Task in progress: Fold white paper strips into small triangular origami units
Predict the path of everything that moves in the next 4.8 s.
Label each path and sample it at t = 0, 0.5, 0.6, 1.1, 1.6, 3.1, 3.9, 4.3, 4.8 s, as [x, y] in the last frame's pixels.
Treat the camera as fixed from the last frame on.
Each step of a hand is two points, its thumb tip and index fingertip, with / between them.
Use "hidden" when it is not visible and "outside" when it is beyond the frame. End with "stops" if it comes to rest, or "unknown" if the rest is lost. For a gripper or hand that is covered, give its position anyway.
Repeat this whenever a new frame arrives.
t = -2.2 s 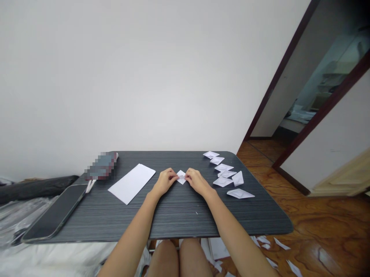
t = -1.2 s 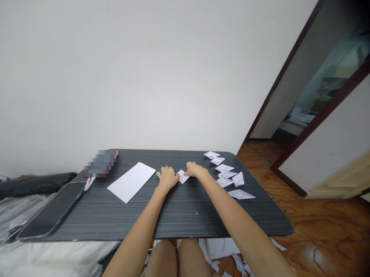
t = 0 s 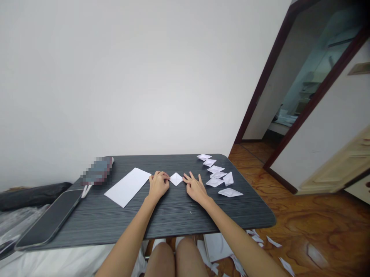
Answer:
small white origami boat: [176, 179] [175, 179] [175, 179] [176, 178] [176, 177] [180, 172] [175, 172] [176, 171] [177, 174]
left hand: [168, 179]/[171, 181] [171, 178]/[172, 175] [171, 177]/[172, 176] [173, 180]/[173, 181] [171, 178]/[172, 178] [179, 174]/[178, 175] [171, 172]/[174, 168] [176, 170]/[174, 169] [177, 170]/[178, 174]
right hand: [189, 185]/[181, 179] [176, 178]/[177, 174] [176, 177]/[176, 174] [178, 179]/[176, 180] [179, 176]/[178, 175] [182, 174]/[183, 169] [179, 170]/[175, 167] [180, 169]/[176, 169] [178, 169]/[177, 170]

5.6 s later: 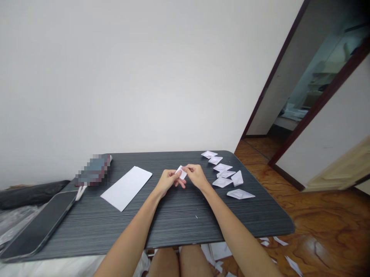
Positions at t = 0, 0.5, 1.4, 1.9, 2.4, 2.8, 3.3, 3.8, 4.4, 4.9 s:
small white origami boat: [182, 172] [181, 175] [183, 170] [181, 172] [182, 169] [181, 173] [179, 178] [178, 179] [178, 183] [188, 191]
left hand: [183, 171]/[185, 177] [179, 170]/[180, 171] [177, 175]/[180, 169] [178, 177]/[177, 173] [177, 172]/[178, 171] [179, 176]/[179, 175] [181, 181]/[181, 183] [178, 176]/[177, 184] [180, 183]/[176, 190] [180, 184]/[179, 194]
right hand: [182, 168]/[182, 174] [182, 169]/[180, 171] [188, 166]/[186, 167] [186, 177]/[185, 176] [185, 172]/[185, 170] [182, 175]/[181, 165] [182, 177]/[180, 178] [182, 173]/[180, 179] [181, 183]/[184, 187] [193, 179]/[194, 190]

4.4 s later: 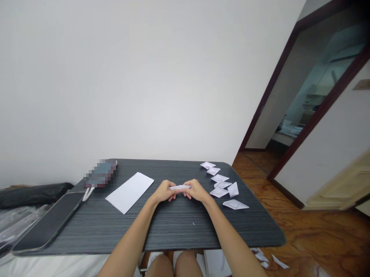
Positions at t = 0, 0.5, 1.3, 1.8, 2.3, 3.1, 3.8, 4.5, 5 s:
small white origami boat: [180, 188] [187, 192] [209, 184] [211, 180] stops
white paper sheet: [130, 192] [130, 192] [130, 192] [127, 190] [169, 178] [178, 174] [177, 178] [180, 179] [180, 179]
left hand: [180, 190]/[176, 196] [180, 191]/[179, 200] [173, 183]/[173, 175] [150, 186]/[144, 182] [169, 167]/[170, 169] [170, 168]/[171, 168] [173, 175]/[175, 166] [177, 170]/[176, 169] [176, 169]/[176, 170]
right hand: [181, 190]/[184, 194] [192, 186]/[192, 197] [213, 179]/[208, 176] [205, 176]/[201, 171] [184, 173]/[179, 169] [186, 170]/[183, 169] [189, 171]/[183, 167] [184, 169]/[186, 168] [185, 169]/[187, 169]

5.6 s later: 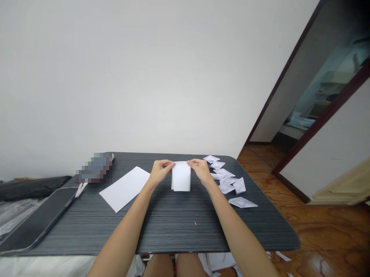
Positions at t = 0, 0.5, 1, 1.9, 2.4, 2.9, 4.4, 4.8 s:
white paper sheet: [181, 176] [176, 174] [171, 170] [171, 178] [177, 182] [184, 169] [185, 173] [185, 174]
left hand: [175, 164]/[175, 167] [170, 162]/[170, 165] [164, 159]/[164, 161] [179, 172]/[182, 172] [168, 166]/[170, 165] [177, 164]/[178, 166] [180, 166]/[184, 172] [180, 167]/[181, 174]
right hand: [188, 162]/[186, 164] [182, 170]/[181, 172] [178, 179]/[179, 182] [181, 174]/[179, 177] [186, 172]/[185, 176] [185, 168]/[183, 164] [187, 174]/[185, 178] [188, 175]/[184, 180]

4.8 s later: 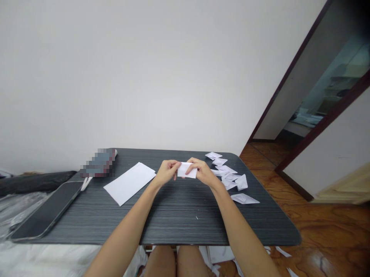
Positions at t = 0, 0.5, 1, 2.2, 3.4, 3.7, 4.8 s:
left hand: [182, 163]/[183, 170] [184, 168]/[182, 176] [180, 164]/[179, 171] [181, 166]/[184, 165] [181, 165]/[182, 162] [182, 165]/[183, 162] [180, 169]/[185, 167]
right hand: [190, 171]/[186, 176] [186, 169]/[185, 172] [186, 167]/[186, 173] [190, 164]/[188, 166] [189, 163]/[191, 163] [187, 165]/[195, 162] [190, 167]/[189, 156]

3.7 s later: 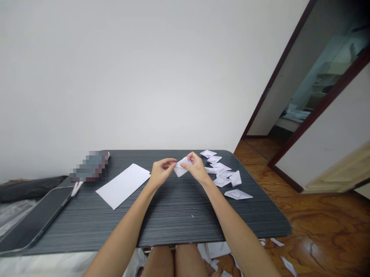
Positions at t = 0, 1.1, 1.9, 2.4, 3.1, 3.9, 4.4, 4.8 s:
white paper sheet: [182, 167] [182, 165] [183, 171] [184, 173] [184, 172] [182, 165] [180, 168] [177, 173]
left hand: [176, 165]/[177, 162] [174, 169]/[179, 167] [174, 163]/[177, 169] [176, 167]/[178, 169] [178, 168]/[178, 172] [172, 161]/[177, 156] [175, 162]/[176, 159] [177, 165]/[177, 161]
right hand: [181, 165]/[189, 161] [185, 167]/[183, 155] [185, 167]/[179, 165] [186, 170]/[179, 169] [183, 169]/[181, 168] [184, 161]/[183, 167] [179, 164]/[178, 162] [178, 165]/[180, 164]

